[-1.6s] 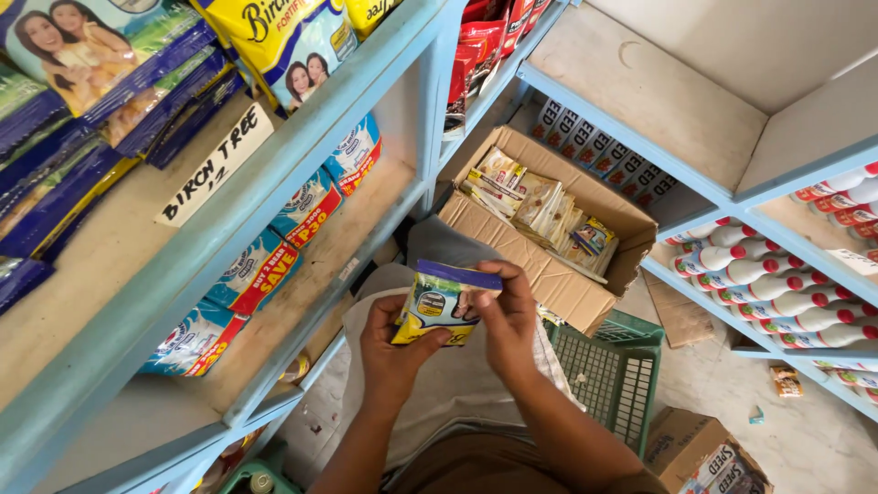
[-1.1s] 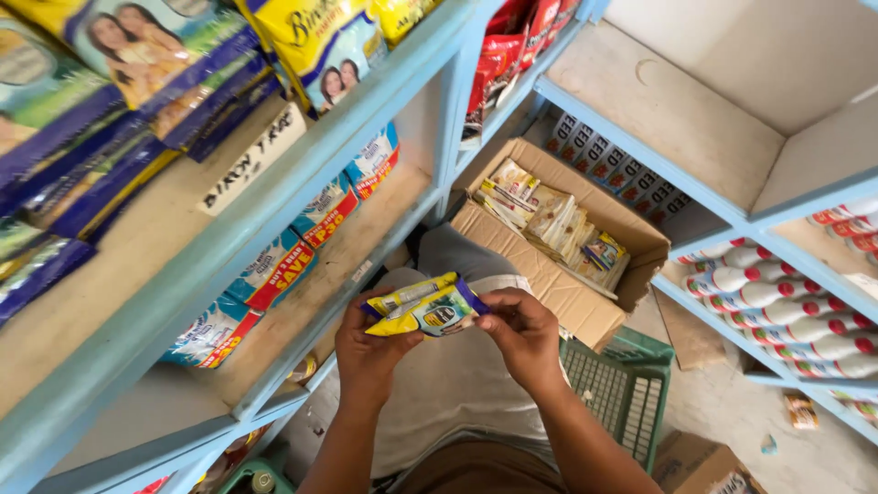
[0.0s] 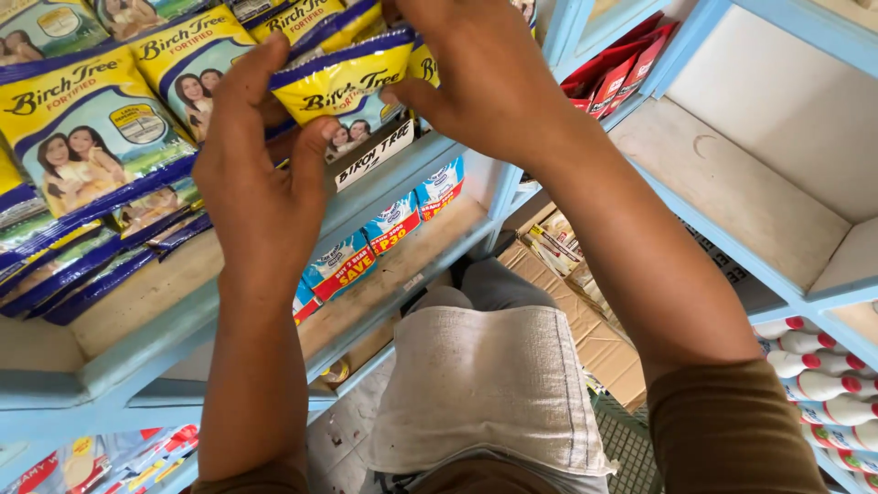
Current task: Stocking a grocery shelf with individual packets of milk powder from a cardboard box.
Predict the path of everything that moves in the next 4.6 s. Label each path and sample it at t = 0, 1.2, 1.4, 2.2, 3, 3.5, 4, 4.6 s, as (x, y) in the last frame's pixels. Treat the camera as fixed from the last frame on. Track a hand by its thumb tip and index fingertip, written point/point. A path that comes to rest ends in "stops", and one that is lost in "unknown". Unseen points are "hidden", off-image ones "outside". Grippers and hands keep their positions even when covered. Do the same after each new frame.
yellow Birch Tree milk powder packet: (640, 301) (640, 301) (640, 301) (640, 301) (640, 301) (640, 301) (636, 282) (573, 293)
left hand: (327, 122)/(276, 60) (326, 114)/(318, 73) (318, 99)/(330, 84) (528, 204)/(540, 197) (608, 317)/(602, 312) (596, 313)/(593, 310) (602, 309)/(595, 308) (573, 282)/(543, 246)
right hand: (398, 95)/(385, 21) (358, 43)/(343, 26) unknown

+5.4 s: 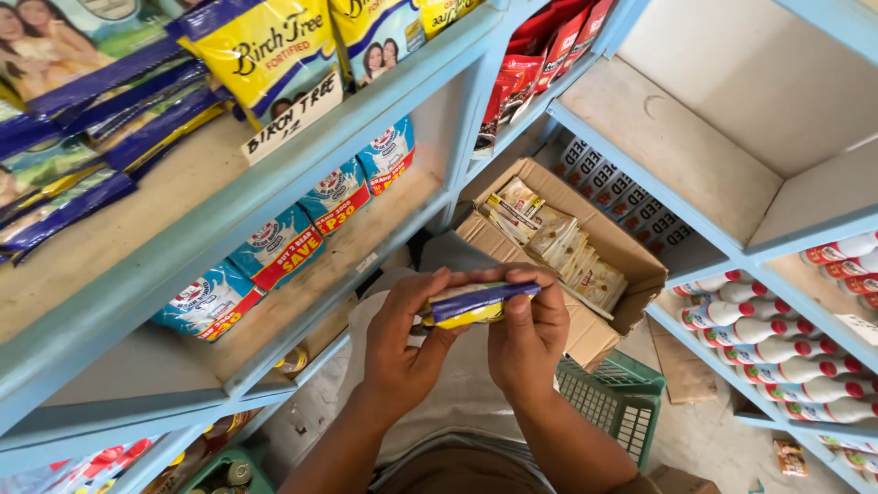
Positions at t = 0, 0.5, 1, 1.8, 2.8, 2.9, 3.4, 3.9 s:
yellow Birch Tree milk powder packet: (274, 58) (274, 58) (274, 58) hidden (212, 59) (204, 59) (265, 40) (265, 40)
yellow Birch Tree milk powder packet: (473, 303) (413, 329) (36, 222) (58, 125) (28, 114) (51, 122) stops
left hand: (465, 323)/(445, 274) (384, 342)/(361, 323) (82, 264)/outside (57, 212)/outside (57, 179)/outside (53, 184)/outside (294, 60)/outside (300, 50)/outside
right hand: (520, 300)/(511, 280) (442, 324)/(445, 309) (76, 171)/(46, 143) (35, 40)/(49, 25) (202, 62)/(181, 18) (212, 62)/(185, 18) (273, 71)/(221, 9) (436, 161)/(426, 128)

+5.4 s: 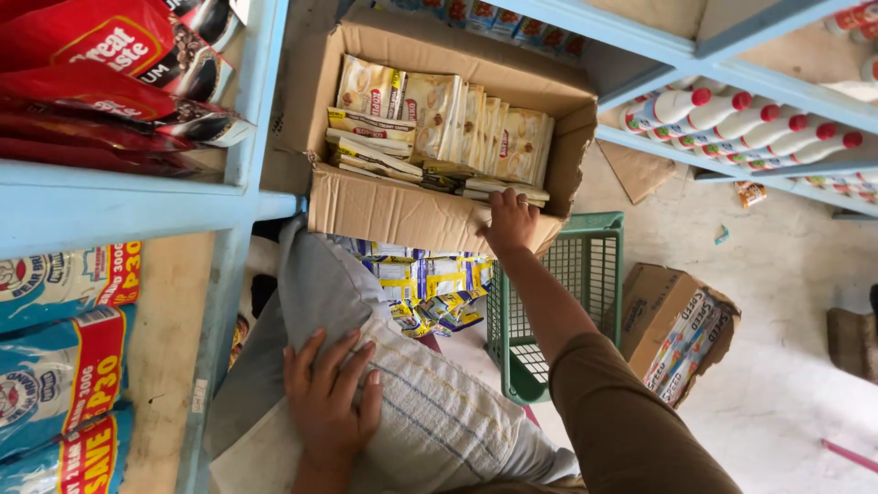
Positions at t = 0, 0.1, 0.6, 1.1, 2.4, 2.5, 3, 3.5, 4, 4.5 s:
left hand: (372, 370)/(369, 347) (371, 368)/(368, 346) (347, 386)/(344, 365) (330, 415)/(325, 395) outside outside outside outside outside outside
right hand: (480, 234)/(496, 198) (481, 228)/(500, 196) (482, 223)/(504, 191) (427, 240)/(426, 251) outside outside outside outside outside outside

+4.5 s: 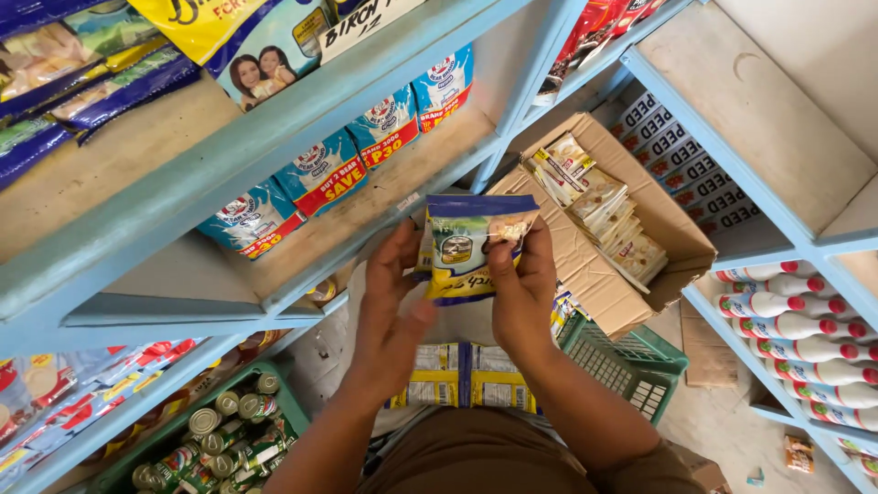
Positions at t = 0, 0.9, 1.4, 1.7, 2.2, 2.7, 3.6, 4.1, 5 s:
yellow Birch Tree milk powder packet: (476, 247) (398, 263) (346, 272) (303, 259) (116, 84) (93, 80) (109, 56) stops
left hand: (426, 290)/(409, 231) (376, 282)/(337, 239) (305, 306)/(277, 270) (240, 260)/(219, 245) (141, 159)/outside (119, 129)/outside (115, 125)/(93, 136) (71, 79)/(13, 48) outside
right hand: (496, 252)/(496, 218) (441, 255)/(445, 243) (378, 274)/(386, 268) (318, 229)/(342, 177) outside (79, 107)/outside (63, 17)/outside (113, 25)/outside (307, 78)/outside

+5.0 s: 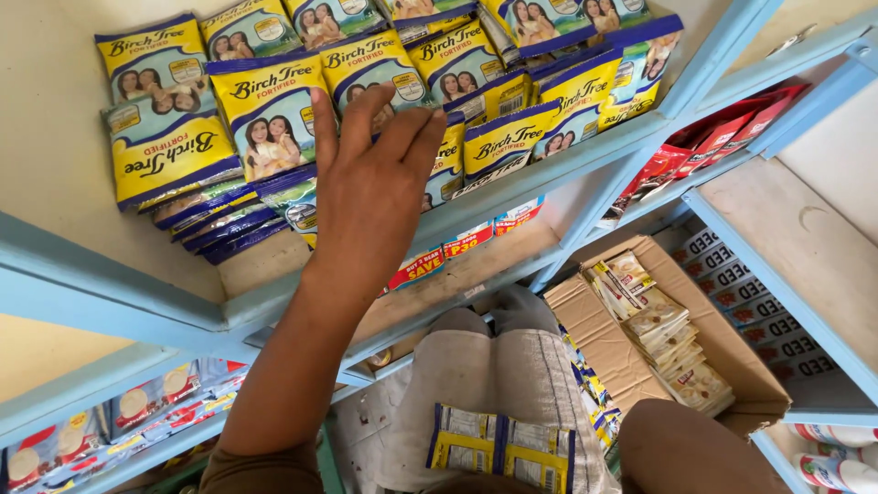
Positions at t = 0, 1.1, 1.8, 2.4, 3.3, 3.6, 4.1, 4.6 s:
yellow Birch Tree milk powder packet: (501, 447) (512, 440) (515, 352) (486, 347) (228, 275) (249, 257) (238, 275) (289, 240)
left hand: (416, 167)/(435, 116) (490, 431)/(494, 409) (517, 398)/(514, 396) (490, 392)/(469, 379) (222, 349)/(221, 336) (278, 348)/(276, 324) (285, 350)/(282, 322) (262, 256)/(261, 217)
right hand: (460, 239)/(477, 164) (510, 436)/(512, 416) (547, 325)/(525, 322) (510, 329)/(503, 308) (256, 280)/(188, 239) (270, 260)/(207, 216) (251, 250)/(164, 216) (377, 196)/(370, 188)

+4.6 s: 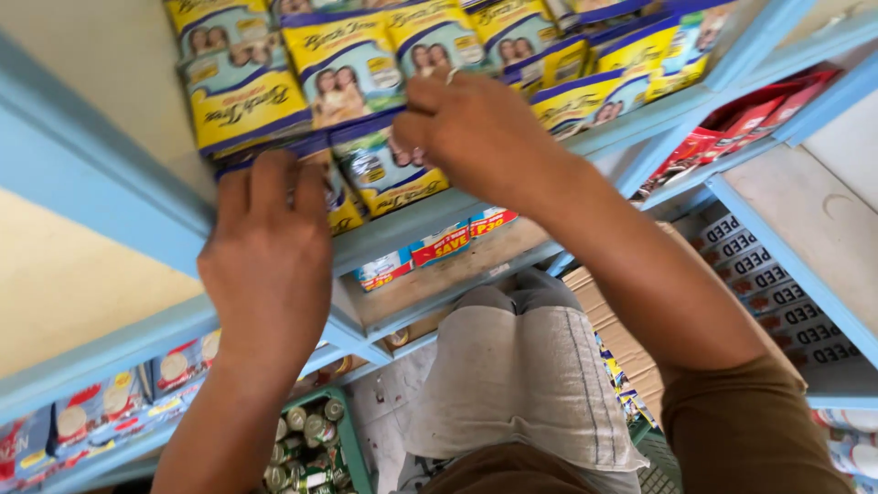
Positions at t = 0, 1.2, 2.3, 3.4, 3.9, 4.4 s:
yellow Birch Tree twin sachet: hidden hidden hidden (661, 406) (584, 475) (595, 493)
yellow Birch Tree twin sachet: hidden hidden hidden (653, 404) (490, 475) outside
left hand: (307, 206)/(308, 166) (469, 157)/(440, 62) (599, 379)/(610, 365) (637, 408)/(641, 341) (541, 453)/(521, 453) (540, 482)/(526, 473)
right hand: (420, 154)/(414, 143) (501, 137)/(538, 41) (593, 344)/(596, 343) (650, 433)/(672, 358) (541, 467)/(550, 452) (558, 486)/(556, 486)

